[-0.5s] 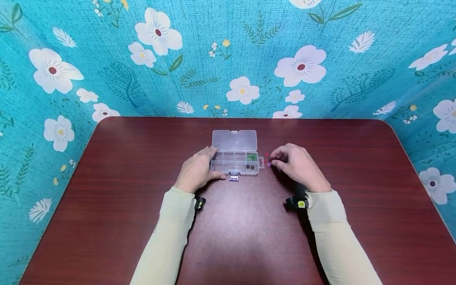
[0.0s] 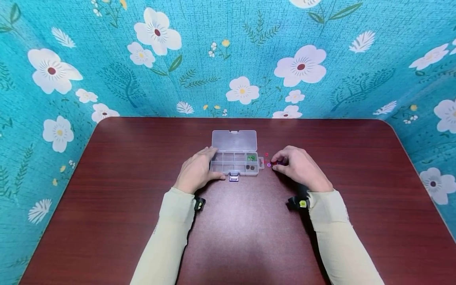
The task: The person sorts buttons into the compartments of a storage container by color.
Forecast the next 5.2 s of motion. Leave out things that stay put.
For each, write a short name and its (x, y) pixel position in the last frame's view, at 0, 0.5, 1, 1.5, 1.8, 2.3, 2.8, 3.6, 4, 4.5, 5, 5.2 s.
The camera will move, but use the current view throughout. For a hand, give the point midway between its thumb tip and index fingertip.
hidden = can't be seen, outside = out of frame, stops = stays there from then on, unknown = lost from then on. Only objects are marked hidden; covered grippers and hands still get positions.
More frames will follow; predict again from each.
small brown button: (274, 165) (274, 165) (273, 166) (273, 165) (272, 165) (272, 164) (268, 164) (261, 165) (255, 166) (252, 167) (248, 168) (248, 167)
right hand: (277, 165) (277, 167) (277, 167) (278, 167) (278, 167) (278, 165) (275, 165) (266, 166) (261, 169) (257, 169) (254, 169) (253, 169)

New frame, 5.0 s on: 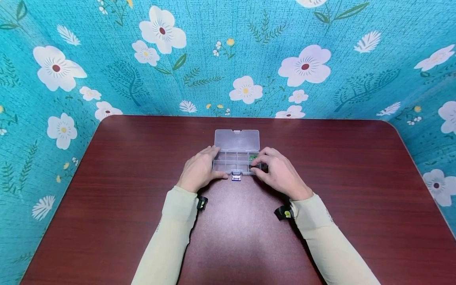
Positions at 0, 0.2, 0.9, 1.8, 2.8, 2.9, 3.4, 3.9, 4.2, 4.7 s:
right hand: (257, 169) (256, 169) (256, 169) (256, 168) (265, 163) (266, 164) (271, 165) (278, 166) (281, 167) (284, 167)

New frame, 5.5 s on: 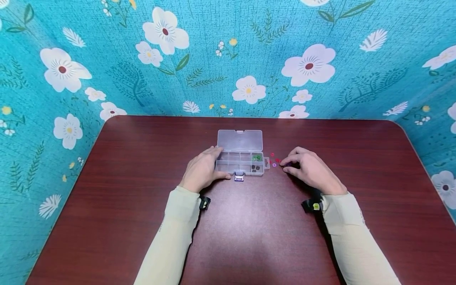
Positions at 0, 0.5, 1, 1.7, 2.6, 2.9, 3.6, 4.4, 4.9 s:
small brown button: (281, 165) (281, 165) (283, 166) (283, 167) (277, 165) (275, 164) (266, 166) (260, 166) (255, 167)
right hand: (287, 168) (288, 168) (289, 169) (290, 169) (283, 166) (281, 166) (272, 167) (265, 167) (262, 168)

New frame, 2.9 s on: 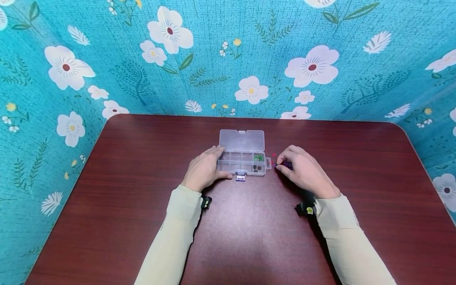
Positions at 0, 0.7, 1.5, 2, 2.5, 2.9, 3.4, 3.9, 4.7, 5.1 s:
small brown button: (276, 165) (268, 166) (261, 166) (257, 167) stops
right hand: (283, 167) (274, 167) (267, 167) (263, 168) (263, 168) (263, 168) (268, 165) (276, 166) (284, 165) (287, 163)

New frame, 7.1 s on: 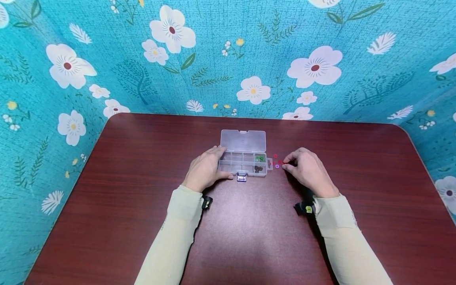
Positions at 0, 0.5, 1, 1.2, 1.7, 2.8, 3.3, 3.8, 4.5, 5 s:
small red button: (283, 163) (283, 164) (283, 165) (282, 163) (278, 161) (262, 157) (255, 155) (249, 155) (248, 156) (248, 158)
right hand: (289, 165) (290, 167) (290, 167) (289, 166) (285, 162) (267, 159) (259, 157) stops

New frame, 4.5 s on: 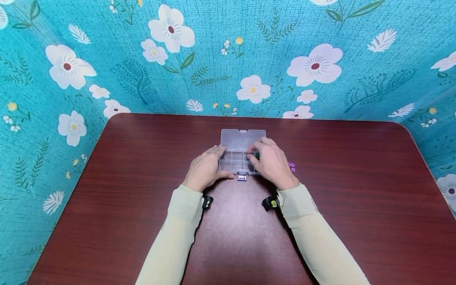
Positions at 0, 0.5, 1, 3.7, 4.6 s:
right hand: (253, 155) (256, 154) (264, 152) (286, 160) (287, 162)

